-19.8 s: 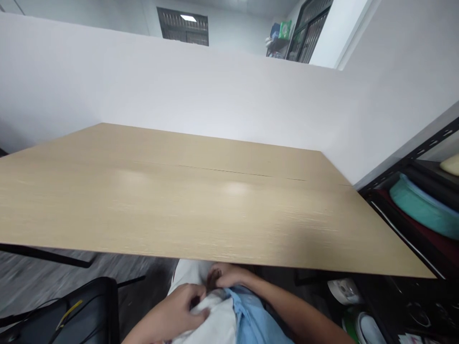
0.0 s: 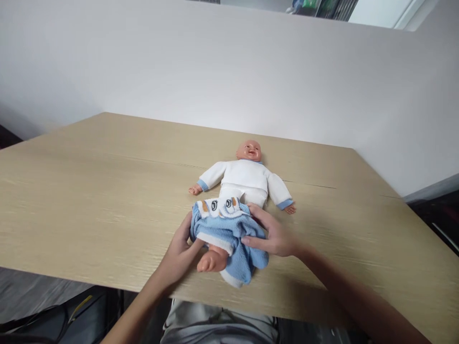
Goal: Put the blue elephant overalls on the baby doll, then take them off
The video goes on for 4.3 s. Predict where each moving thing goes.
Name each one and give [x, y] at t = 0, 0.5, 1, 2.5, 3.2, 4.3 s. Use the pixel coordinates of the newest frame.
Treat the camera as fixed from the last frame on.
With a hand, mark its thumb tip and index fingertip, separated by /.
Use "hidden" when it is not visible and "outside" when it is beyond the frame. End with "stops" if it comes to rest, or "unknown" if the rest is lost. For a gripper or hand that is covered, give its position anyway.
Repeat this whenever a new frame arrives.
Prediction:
blue elephant overalls: [229, 234] [240, 240] [243, 241] [247, 250] [252, 241] [253, 233]
left hand: [208, 227]/[205, 208] [207, 226]/[213, 208] [252, 229]/[249, 219] [242, 248]/[257, 240] [242, 251]/[263, 240] [245, 251]/[266, 237]
right hand: [242, 241]/[238, 217] [264, 239]/[255, 216] [264, 241]/[255, 215] [273, 266]/[269, 257] [276, 250]/[265, 242] [277, 263]/[264, 242]

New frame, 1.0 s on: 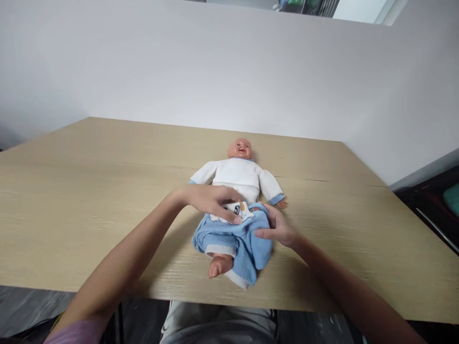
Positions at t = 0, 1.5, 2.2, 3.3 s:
blue elephant overalls: [235, 239] [239, 247] [243, 238] [243, 230]
left hand: [242, 226]/[240, 216] [232, 245]/[248, 236] [232, 248]/[253, 236] [235, 248]/[257, 233]
right hand: [255, 237]/[247, 212] [264, 261]/[262, 252] [267, 244]/[257, 238] [267, 258]/[255, 238]

